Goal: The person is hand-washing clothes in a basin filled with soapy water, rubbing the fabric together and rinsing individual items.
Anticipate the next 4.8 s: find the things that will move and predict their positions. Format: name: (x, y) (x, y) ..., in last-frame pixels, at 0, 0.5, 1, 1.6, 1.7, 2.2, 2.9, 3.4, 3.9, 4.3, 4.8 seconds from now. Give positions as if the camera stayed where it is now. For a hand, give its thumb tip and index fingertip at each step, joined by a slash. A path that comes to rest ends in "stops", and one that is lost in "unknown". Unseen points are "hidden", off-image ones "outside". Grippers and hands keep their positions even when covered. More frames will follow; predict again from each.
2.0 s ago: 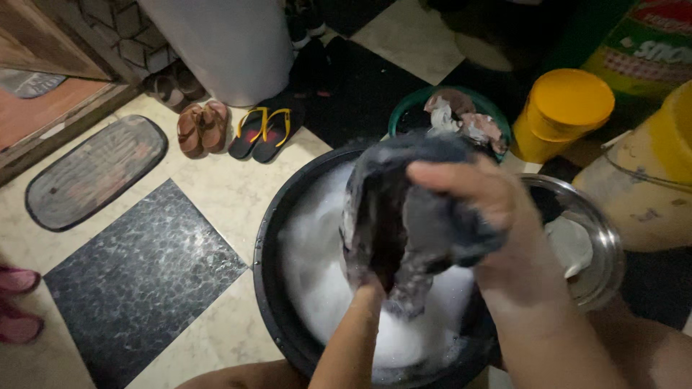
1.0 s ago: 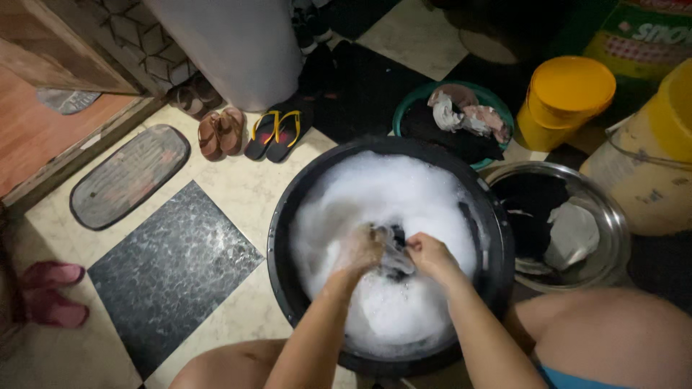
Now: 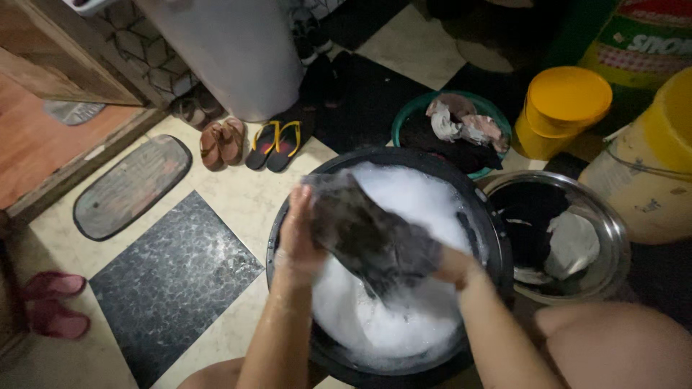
dark gray garment: (373, 238) (380, 250) (388, 234) (385, 278) (385, 276) (398, 230) (398, 225) (379, 250) (357, 250) (373, 258) (384, 271)
left hand: (307, 193)/(316, 185) (322, 224)/(317, 217) (375, 243)/(378, 248) (418, 217)/(395, 226) (410, 213)/(389, 222) (393, 237)/(409, 239) (329, 217)/(339, 214) (367, 240)/(364, 242) (344, 248)/(355, 241) (367, 252)/(375, 251) (370, 246)/(368, 247)
right hand: (423, 247)/(406, 235) (445, 231)/(449, 218) (395, 180)/(402, 165) (370, 255)/(371, 238) (373, 237)/(370, 235) (387, 201)/(377, 190) (473, 188)/(468, 180) (374, 275)/(385, 230) (349, 257)/(351, 235) (359, 254)/(366, 248) (398, 235)/(406, 248)

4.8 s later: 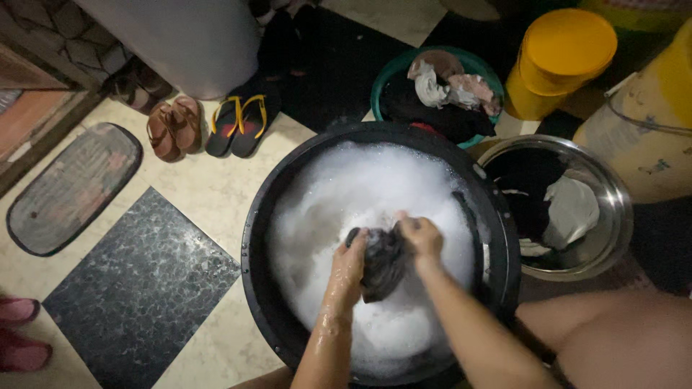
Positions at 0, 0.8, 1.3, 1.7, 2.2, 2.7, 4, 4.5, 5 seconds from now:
dark gray garment: (382, 259) (351, 250) (364, 242) (374, 255) (382, 255) (348, 244) (385, 271) (384, 259) (381, 238)
left hand: (364, 236)/(361, 235) (294, 235)/(301, 217) (354, 234)/(360, 233) (354, 236)/(358, 241) (383, 262)/(382, 254) (348, 240)/(355, 235) (405, 283)/(380, 256) (379, 271)/(361, 254) (400, 250)/(390, 231)
right hand: (393, 218)/(403, 230) (388, 232)/(387, 218) (356, 223)/(363, 230) (345, 260)/(360, 262) (391, 265)/(378, 233) (347, 248)/(341, 238) (406, 290)/(409, 268) (406, 292)/(408, 286) (374, 187)/(378, 173)

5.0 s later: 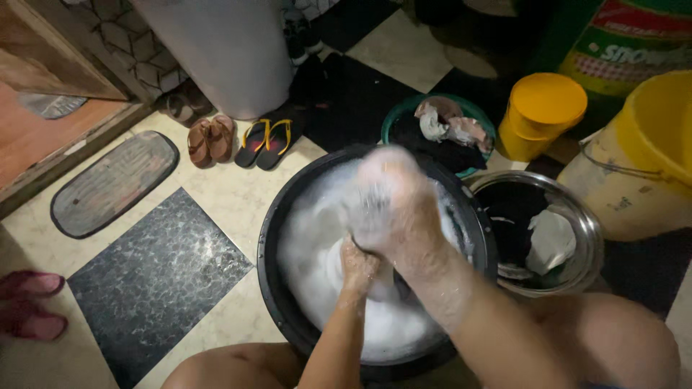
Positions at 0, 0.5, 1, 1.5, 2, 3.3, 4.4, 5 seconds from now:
dark gray garment: (370, 221) (382, 212) (379, 212) (379, 245) (388, 189) (422, 156) (394, 188) (398, 172)
left hand: (385, 234)/(379, 220) (357, 215)/(355, 204) (384, 212)/(382, 175) (401, 200)/(389, 180) (387, 226)/(351, 171) (404, 228)/(366, 171) (384, 188)/(371, 169) (349, 220)/(358, 202)
right hand: (368, 177)/(372, 167) (399, 200)/(413, 158) (380, 178)/(370, 163) (355, 213)/(373, 200) (364, 192)/(368, 179) (374, 191)/(379, 172) (358, 222)/(356, 199) (351, 172)/(355, 171)

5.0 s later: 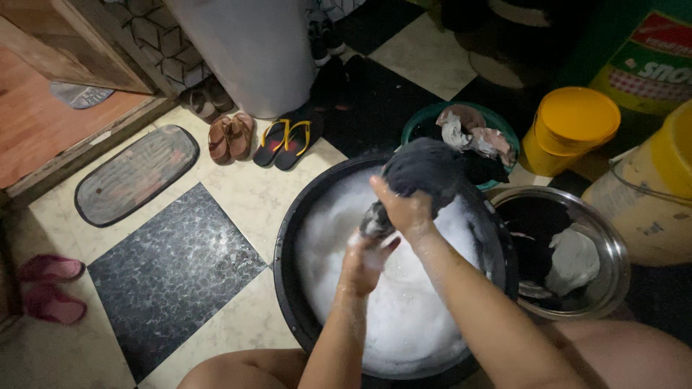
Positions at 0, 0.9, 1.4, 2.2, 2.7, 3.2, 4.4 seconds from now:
dark gray garment: (416, 182) (396, 210) (362, 239) (443, 199) (478, 129) stops
pale gray-green garment: (573, 260) (573, 260) (573, 260) (573, 260) (573, 260) (573, 260) (553, 157)
left hand: (368, 232)/(377, 213) (364, 215)/(382, 208) (334, 197)/(380, 203) (440, 175)/(430, 155) (463, 177)/(457, 151) (462, 252)/(460, 215) (426, 228)/(442, 207)
right hand: (372, 184)/(376, 182) (353, 231)/(366, 214) (377, 280)/(370, 270) (463, 208)/(466, 191) (473, 156)/(482, 143) (499, 200)/(503, 192) (575, 177)/(590, 149)

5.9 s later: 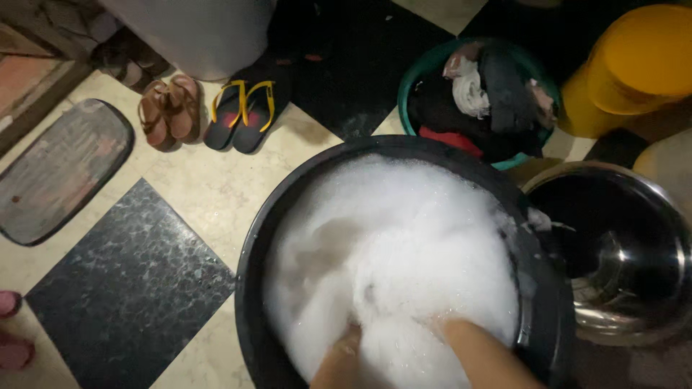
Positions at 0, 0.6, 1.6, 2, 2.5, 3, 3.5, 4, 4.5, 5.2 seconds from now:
pale gray-green garment: hidden hidden (399, 277) (400, 291) (401, 311) (403, 332) (405, 314) (383, 296) (405, 283) (363, 267)
left hand: (381, 344)/(379, 330) (375, 330)/(378, 315) (351, 271)/(351, 266) (361, 266)/(358, 269) (395, 332)/(391, 334) (417, 286)/(418, 284) (331, 273)/(352, 272) (386, 263)/(404, 264) (375, 265)/(376, 260) (320, 258)/(321, 250)
right hand: (414, 303)/(413, 296) (409, 321)/(404, 308) (442, 232)/(444, 225) (419, 295)/(421, 287) (413, 324)/(411, 314) (406, 285)/(397, 266) (450, 281)/(423, 266) (366, 267)/(376, 272) (440, 217)/(439, 231) (401, 296)/(404, 275)

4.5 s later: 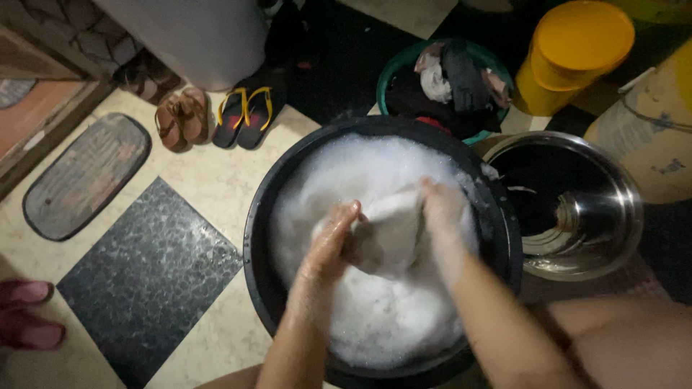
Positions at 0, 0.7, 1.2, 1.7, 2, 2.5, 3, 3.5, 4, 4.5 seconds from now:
pale gray-green garment: (387, 236) (350, 222) (361, 236) (371, 250) (377, 213) (397, 234) (417, 245) (413, 228) (372, 246) (368, 251)
left hand: (359, 218)/(361, 218) (311, 211)/(312, 206) (358, 240)/(370, 240) (339, 218)/(350, 220) (339, 189)/(334, 182) (415, 301)/(410, 284) (366, 290)/(360, 278) (343, 257)/(344, 259) (343, 230)/(346, 226) (315, 223)/(323, 225)
right hand: (415, 179)/(417, 194) (386, 250)/(389, 235) (350, 252)/(358, 240) (383, 220)/(389, 233) (425, 196)/(432, 202) (415, 282)/(418, 265) (442, 232)/(442, 233) (455, 186)/(449, 164) (389, 222)/(387, 208) (409, 234)/(401, 223)

